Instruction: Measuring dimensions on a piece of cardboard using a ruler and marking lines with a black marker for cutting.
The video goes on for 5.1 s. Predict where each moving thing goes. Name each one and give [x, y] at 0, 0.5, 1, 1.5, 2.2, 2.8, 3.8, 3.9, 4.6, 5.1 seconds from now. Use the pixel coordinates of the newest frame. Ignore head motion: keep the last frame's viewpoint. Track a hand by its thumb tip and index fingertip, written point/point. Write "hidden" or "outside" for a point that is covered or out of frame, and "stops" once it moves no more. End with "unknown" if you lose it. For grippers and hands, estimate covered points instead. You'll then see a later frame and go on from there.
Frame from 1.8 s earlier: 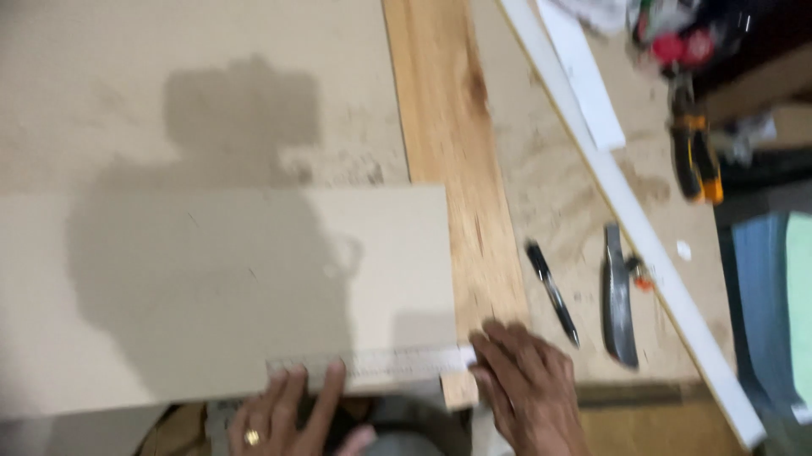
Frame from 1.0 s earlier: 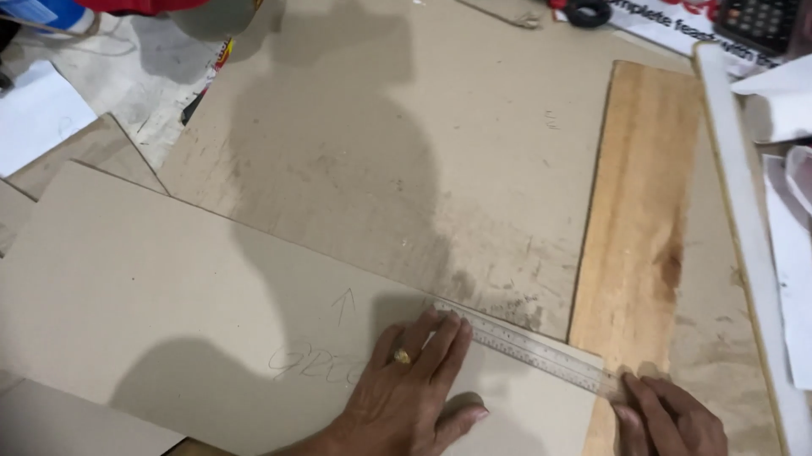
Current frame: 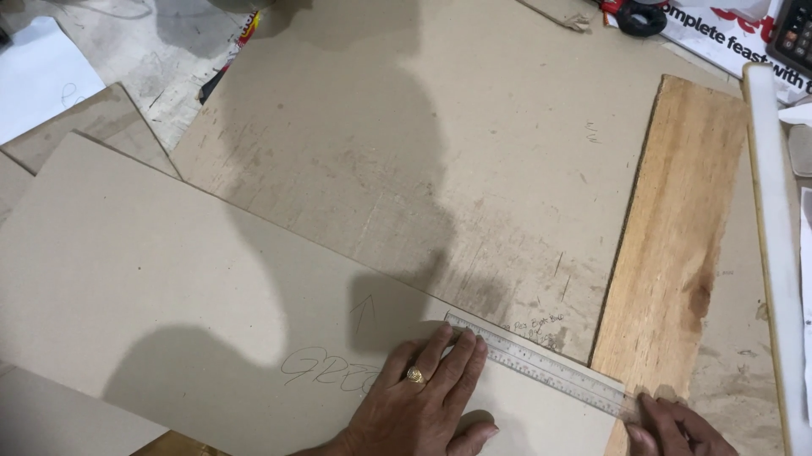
clear plastic ruler: [554, 374] [548, 376] [561, 371] [573, 377] [566, 375] [546, 373] [552, 371] [553, 370] [554, 371] [529, 368]
left hand: [498, 424]/[481, 347] [491, 433]/[481, 355] [502, 418]/[482, 347] [499, 422]/[481, 348] [499, 417]/[484, 349] [474, 428]/[462, 349] [471, 428]/[461, 346] [472, 426]/[461, 346] [472, 425]/[459, 345] [478, 434]/[455, 415]
right hand: [635, 426]/[647, 395] [643, 431]/[653, 404] [655, 428]/[674, 396] [680, 434]/[695, 400] [659, 441]/[672, 403] [636, 420]/[640, 391] [642, 423]/[650, 396] [642, 422]/[649, 398] [640, 423]/[650, 402] [631, 430]/[642, 405]

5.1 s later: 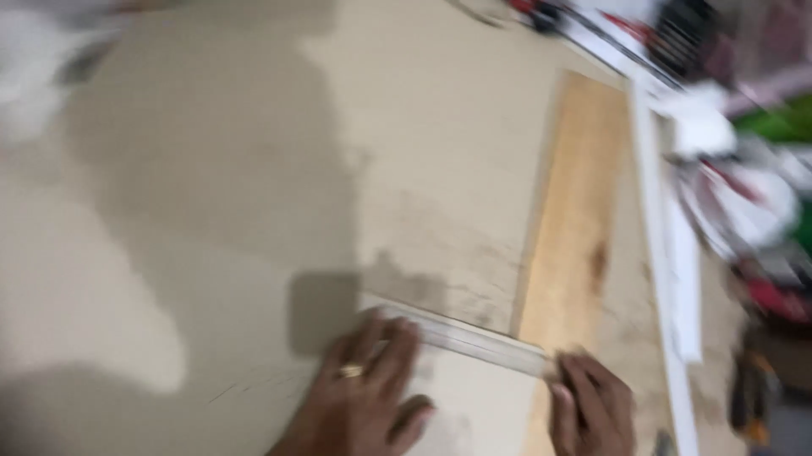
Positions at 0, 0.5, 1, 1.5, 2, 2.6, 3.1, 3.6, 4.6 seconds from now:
clear plastic ruler: [472, 342] [501, 345] [501, 346] [500, 346] [502, 347] [499, 347] [505, 350] [497, 368] [498, 368]
left hand: [430, 411]/[408, 398] [449, 397]/[426, 331] [444, 399]/[422, 331] [446, 399]/[424, 330] [444, 399]/[422, 332] [442, 398]/[419, 330] [453, 398]/[428, 334] [440, 410]/[424, 355] [435, 410]/[424, 353]
right hand: [560, 383]/[568, 360] [578, 382]/[589, 351] [577, 380]/[595, 353] [574, 381]/[594, 354] [580, 382]/[596, 355] [576, 382]/[591, 355] [581, 386]/[593, 359] [570, 404]/[578, 374] [573, 404]/[582, 376]

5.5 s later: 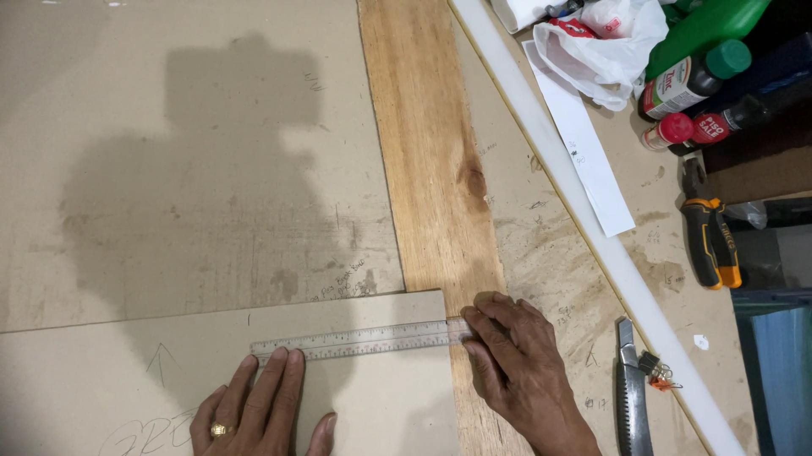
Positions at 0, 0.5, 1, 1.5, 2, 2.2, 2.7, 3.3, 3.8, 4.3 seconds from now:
clear plastic ruler: [376, 339] [381, 341] [390, 337] [376, 343] [370, 349] [375, 345] [380, 344] [382, 344] [383, 348] [402, 348]
left hand: [329, 407]/[295, 355] [328, 413]/[291, 358] [309, 430]/[278, 369] [327, 422]/[292, 358] [320, 416]/[297, 360] [328, 412]/[304, 355] [332, 411]/[308, 355] [335, 411]/[310, 354] [343, 419]/[317, 358] [346, 417]/[322, 361]
right hand: [469, 344]/[467, 313] [466, 347]/[468, 322] [498, 321]/[495, 296] [467, 336]/[469, 313] [464, 352]/[461, 323] [467, 351]/[465, 320] [471, 349]/[472, 319] [474, 349]/[474, 317] [469, 355]/[469, 326] [500, 373]/[502, 332]

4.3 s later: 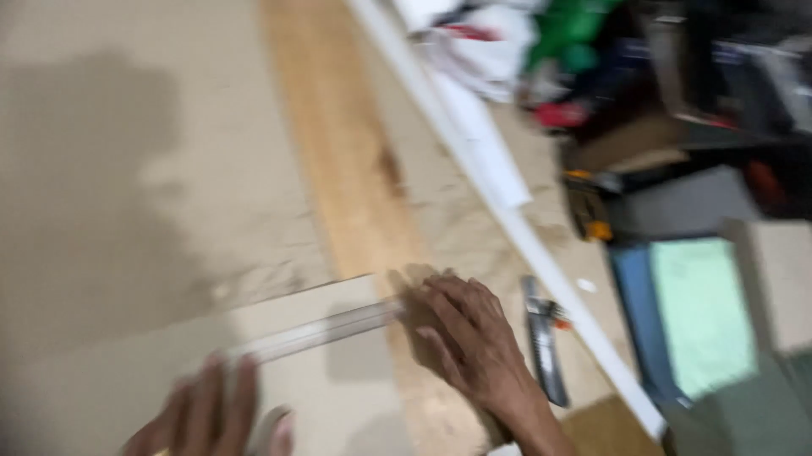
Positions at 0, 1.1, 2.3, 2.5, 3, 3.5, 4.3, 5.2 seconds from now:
clear plastic ruler: [332, 329] [258, 364] [278, 354] [281, 352] [302, 335] [310, 328] [316, 324] [313, 351]
black marker pen: hidden [250, 268] [177, 302] [308, 216] [486, 274] stops
left hand: [282, 408]/[248, 357] [273, 431]/[225, 369] [264, 424]/[228, 376] [278, 419]/[238, 361] [282, 407]/[237, 360] [277, 386]/[251, 353] [281, 386]/[251, 350] [272, 417]/[241, 387]
right hand: [426, 333]/[423, 295] [172, 335]/[173, 337] [87, 383]/[125, 375] [224, 277]/[244, 309] [438, 326]/[441, 325] [362, 365]/[369, 312] [363, 353]/[370, 306] [367, 374]/[367, 329]

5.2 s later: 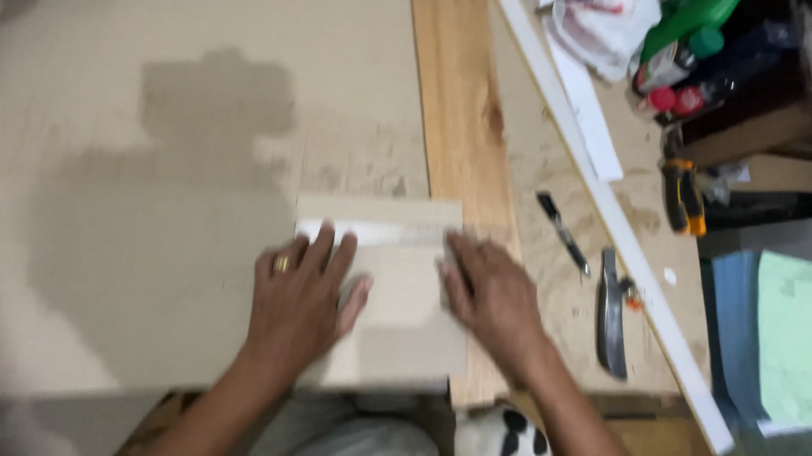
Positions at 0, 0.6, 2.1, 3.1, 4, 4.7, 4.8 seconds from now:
clear plastic ruler: [406, 234] [399, 378] [399, 369] stops
left hand: [362, 278]/[350, 240] [367, 438]/[343, 380] [352, 431]/[332, 382] [354, 424]/[344, 377] [364, 413]/[357, 374] stops
right hand: [445, 267]/[451, 235] [484, 396]/[495, 371] [490, 383]/[500, 364] [493, 387]/[503, 362] [497, 383]/[512, 359] stops

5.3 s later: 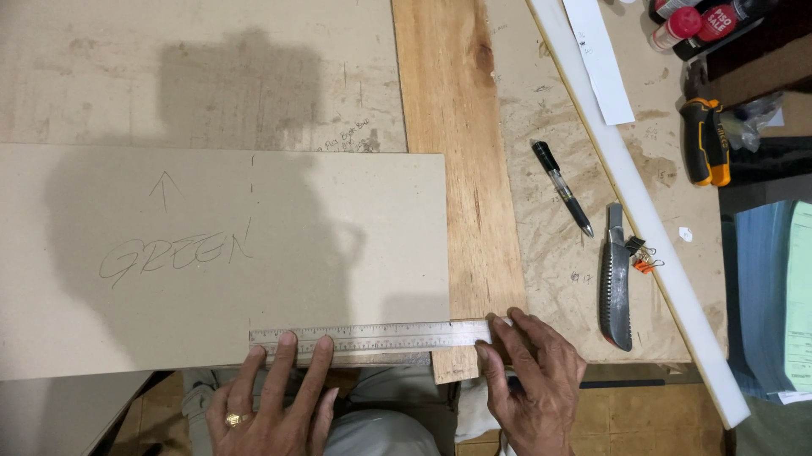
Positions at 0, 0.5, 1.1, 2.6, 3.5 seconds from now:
left hand: [336, 384]/[324, 343] [333, 384]/[323, 344] [346, 400]/[324, 340] [345, 393]/[328, 343] unknown
right hand: [482, 345]/[496, 323] [481, 346]/[495, 322] [477, 345]/[490, 319] [480, 347]/[495, 322] [586, 365]/[576, 361]

